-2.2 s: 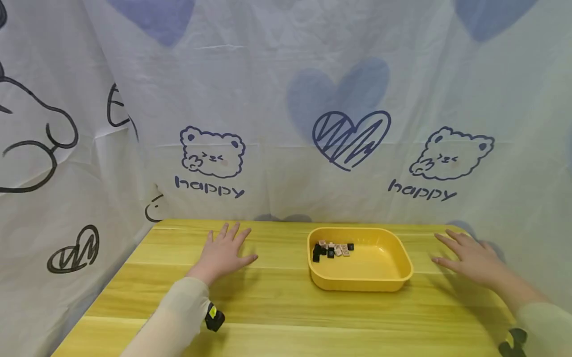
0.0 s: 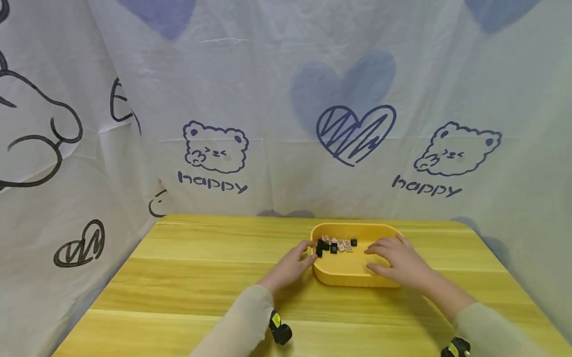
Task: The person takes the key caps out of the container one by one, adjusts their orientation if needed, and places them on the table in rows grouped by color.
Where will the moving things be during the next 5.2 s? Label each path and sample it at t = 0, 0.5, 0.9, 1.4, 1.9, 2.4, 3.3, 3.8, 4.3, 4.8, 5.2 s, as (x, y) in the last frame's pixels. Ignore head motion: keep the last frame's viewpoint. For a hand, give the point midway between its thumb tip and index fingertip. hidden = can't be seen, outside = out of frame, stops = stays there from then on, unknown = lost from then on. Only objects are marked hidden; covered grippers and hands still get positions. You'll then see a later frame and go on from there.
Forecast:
black keycap: (319, 254) (319, 254) (319, 254) (319, 254) (319, 255) (321, 261) (336, 258) (340, 267) (341, 282) (338, 299) (336, 301)
right hand: (359, 256) (342, 244) (336, 235) (320, 240) (316, 248) (316, 256) (330, 253) (334, 261) (335, 277) (334, 294) (332, 297)

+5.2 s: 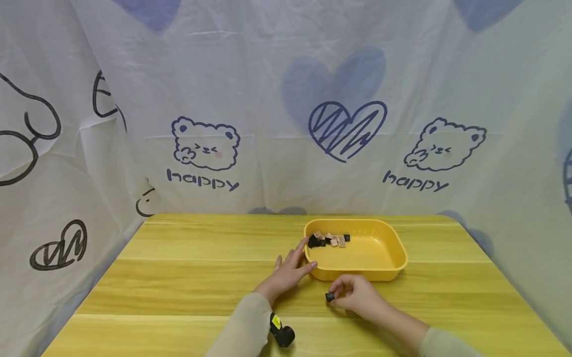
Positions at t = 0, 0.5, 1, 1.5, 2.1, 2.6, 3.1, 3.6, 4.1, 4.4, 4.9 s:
right hand: (326, 292) (324, 291) (324, 290) (325, 287) (328, 256) (318, 240) (312, 239) (306, 241) (307, 246) stops

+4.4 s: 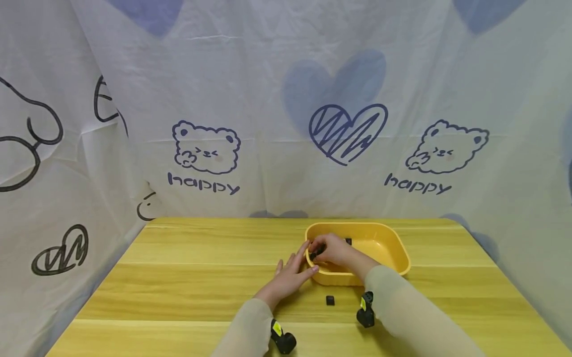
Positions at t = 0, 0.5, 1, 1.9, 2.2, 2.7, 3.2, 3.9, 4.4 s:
black keycap: (319, 250) (319, 251) (319, 248) (327, 256) (334, 261) (341, 279) (342, 296) stops
right hand: (309, 251) (308, 251) (311, 246) (323, 252) (329, 258) (336, 275) (338, 292) stops

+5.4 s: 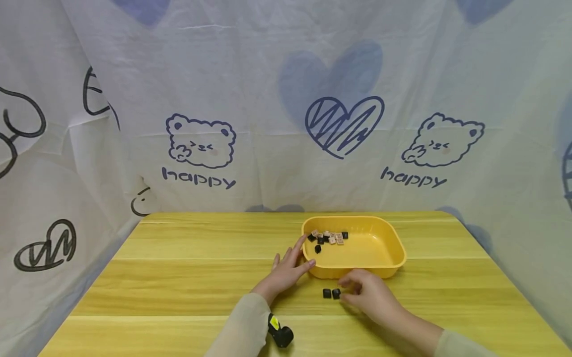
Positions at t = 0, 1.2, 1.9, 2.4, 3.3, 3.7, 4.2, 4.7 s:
black keycap: (318, 249) (318, 249) (319, 245) (320, 244) (324, 244) (327, 242) (333, 247) (340, 260)
right hand: (334, 285) (321, 243) (314, 240) (313, 244) (318, 243) (321, 241) (328, 244) (335, 257)

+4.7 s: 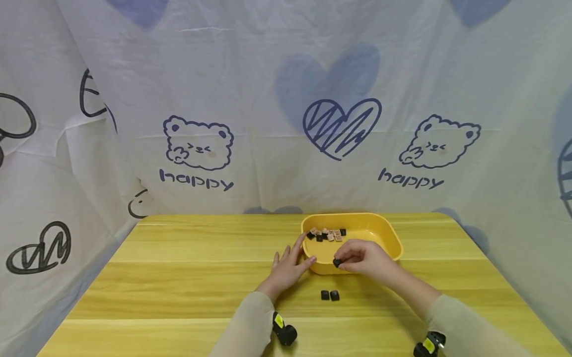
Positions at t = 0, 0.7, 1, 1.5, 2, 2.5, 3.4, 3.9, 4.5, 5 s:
black keycap: (338, 262) (345, 286) (345, 292) stops
right hand: (333, 259) (340, 282) (338, 287) (337, 287) (338, 287) (342, 267) (345, 236) (345, 232) (339, 232) (337, 235)

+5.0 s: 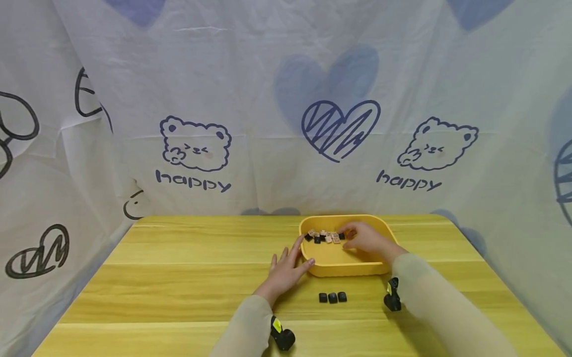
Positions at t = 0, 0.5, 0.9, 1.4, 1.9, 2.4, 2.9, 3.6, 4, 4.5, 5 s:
black keycap: (342, 236) (343, 240) (343, 243) (345, 241) (347, 247) (350, 258) (354, 269) (353, 293) stops
right hand: (335, 237) (336, 238) (335, 237) (337, 236) (341, 243) (344, 254) (348, 265) (346, 287) stops

